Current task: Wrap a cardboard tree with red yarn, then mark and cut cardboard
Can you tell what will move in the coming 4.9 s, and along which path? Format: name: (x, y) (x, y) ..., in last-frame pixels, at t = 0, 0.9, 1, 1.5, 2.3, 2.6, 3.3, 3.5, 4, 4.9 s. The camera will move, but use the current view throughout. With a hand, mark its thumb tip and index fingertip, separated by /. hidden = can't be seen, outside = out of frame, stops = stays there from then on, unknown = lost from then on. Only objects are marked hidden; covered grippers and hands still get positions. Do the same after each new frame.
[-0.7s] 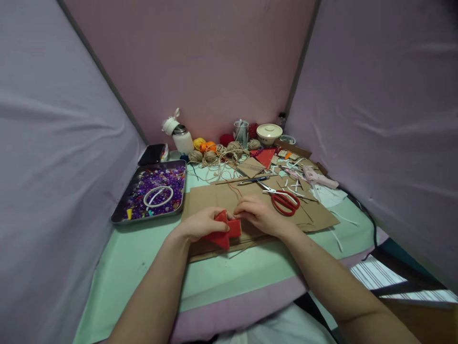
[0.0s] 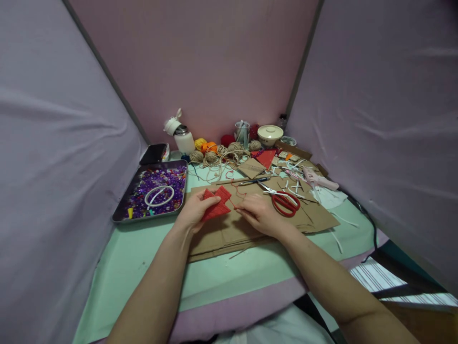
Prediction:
red yarn-wrapped cardboard tree: (215, 204) (227, 230) (226, 227) (229, 229) (215, 201) (227, 216) (225, 205) (222, 202) (226, 218) (230, 239)
left hand: (223, 199)/(221, 193) (235, 231)/(237, 225) (234, 228)/(236, 221) (236, 229)/(238, 222) (221, 195)/(219, 190) (232, 213)/(232, 205) (231, 203)/(226, 197) (227, 197)/(221, 191) (232, 214)/(230, 200) (234, 243)/(243, 211)
right hand: (239, 211)/(237, 214) (240, 212)/(240, 214) (241, 209)/(241, 212) (239, 208)/(239, 212) (238, 213)/(236, 213) (239, 213)/(237, 214) (245, 200)/(243, 204) (240, 206)/(240, 210) (238, 214)/(239, 215) (239, 234)/(243, 239)

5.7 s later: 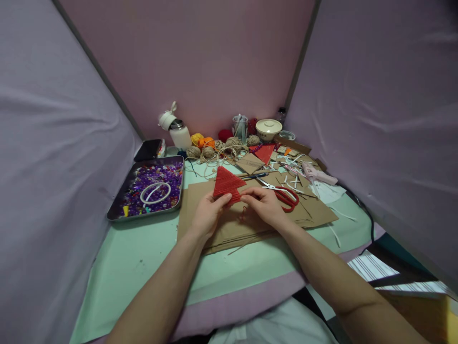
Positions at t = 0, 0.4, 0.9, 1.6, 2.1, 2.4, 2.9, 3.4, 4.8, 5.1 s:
red yarn-wrapped cardboard tree: (228, 185) (228, 186) (239, 197) (241, 189) (233, 183) (234, 184) (243, 195) (236, 183) (246, 196) (237, 184)
left hand: (233, 195)/(232, 190) (233, 196)/(233, 192) (243, 214)/(243, 195) (238, 200)/(235, 194) (232, 194)/(232, 190) (233, 195)/(233, 191) (241, 201)/(232, 200) (236, 196)/(235, 193) (242, 206)/(244, 210) (237, 198)/(235, 197)
right hand: (241, 197)/(239, 198) (247, 191)/(245, 195) (247, 207)/(233, 197) (242, 199)/(244, 192) (243, 196)/(244, 188) (246, 193)/(247, 195) (242, 208)/(235, 202) (241, 194)/(241, 195) (243, 206)/(240, 203) (244, 192)/(244, 194)

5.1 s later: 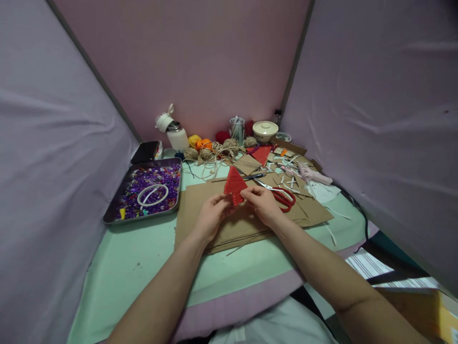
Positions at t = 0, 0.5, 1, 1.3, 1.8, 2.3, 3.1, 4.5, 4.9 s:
red yarn-wrapped cardboard tree: (235, 185) (229, 182) (240, 193) (237, 192) (229, 182) (229, 183) (236, 190) (236, 192) (231, 191)
right hand: (241, 193)/(242, 195) (243, 191)/(241, 193) (241, 206)/(233, 199) (238, 203)/(236, 201) (239, 197)/(237, 196) (243, 190)/(241, 194) (238, 197)/(240, 202) (239, 197)/(238, 198) (238, 195)/(239, 198)

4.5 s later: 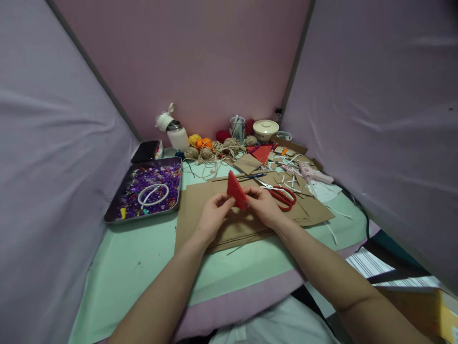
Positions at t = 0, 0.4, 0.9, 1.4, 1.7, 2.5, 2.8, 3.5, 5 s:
red yarn-wrapped cardboard tree: (236, 191) (232, 190) (230, 188) (226, 187) (226, 187) (225, 186) (227, 187) (226, 189) (228, 194)
right hand: (240, 197)/(239, 198) (239, 194)/(239, 197) (240, 195)/(238, 198) (243, 194)/(242, 196) (243, 197)/(237, 193) (240, 199)/(233, 194) (241, 198)/(235, 195) (238, 194)/(240, 199) (236, 202)/(240, 208)

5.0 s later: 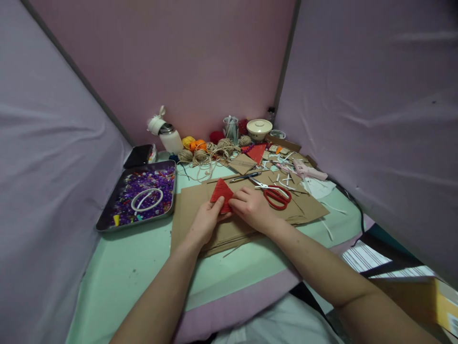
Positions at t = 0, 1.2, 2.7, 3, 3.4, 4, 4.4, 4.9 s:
red yarn-wrapped cardboard tree: (222, 196) (217, 188) (223, 189) (227, 189) (225, 193) (207, 186) stops
pink hot glue gun: (308, 171) (308, 171) (308, 171) (308, 171) (308, 171) (308, 171) (304, 167) (318, 142)
left hand: (228, 196)/(231, 206) (225, 195)/(227, 196) (232, 200)/(231, 194) (231, 201)/(230, 192) (232, 201)/(230, 196) (215, 190)/(213, 188) stops
right hand: (231, 204)/(235, 209) (236, 197)/(232, 197) (232, 197)/(231, 195) (236, 195)/(232, 192) (237, 197)/(233, 195) (306, 167)/(304, 163) (306, 175)/(304, 167) (308, 157)/(304, 154)

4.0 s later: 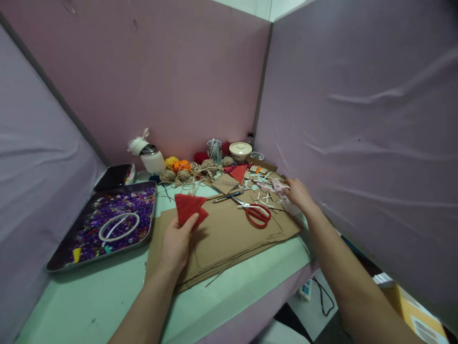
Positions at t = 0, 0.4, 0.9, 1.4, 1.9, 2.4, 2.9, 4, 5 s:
red yarn-wrapped cardboard tree: (190, 209) (191, 209) (189, 208) (188, 209) (199, 213) (185, 210) (193, 210) stops
pink hot glue gun: (280, 187) (280, 187) (286, 170) (222, 220) (222, 223) (226, 219) (221, 221) (224, 221) (229, 219)
left hand: (198, 213)/(197, 211) (199, 213)/(198, 210) (197, 213)/(197, 211) (197, 214)/(197, 212) (204, 221)/(207, 216) (193, 213)/(192, 209) (201, 216)/(200, 214) stops
right hand: (282, 187)/(280, 184) (284, 193)/(282, 186) (282, 179)/(279, 176) (235, 226)/(233, 230) (235, 229)/(233, 238) (233, 228)/(230, 233) (229, 230)/(233, 244) (228, 231)/(233, 245) (231, 229)/(231, 233)

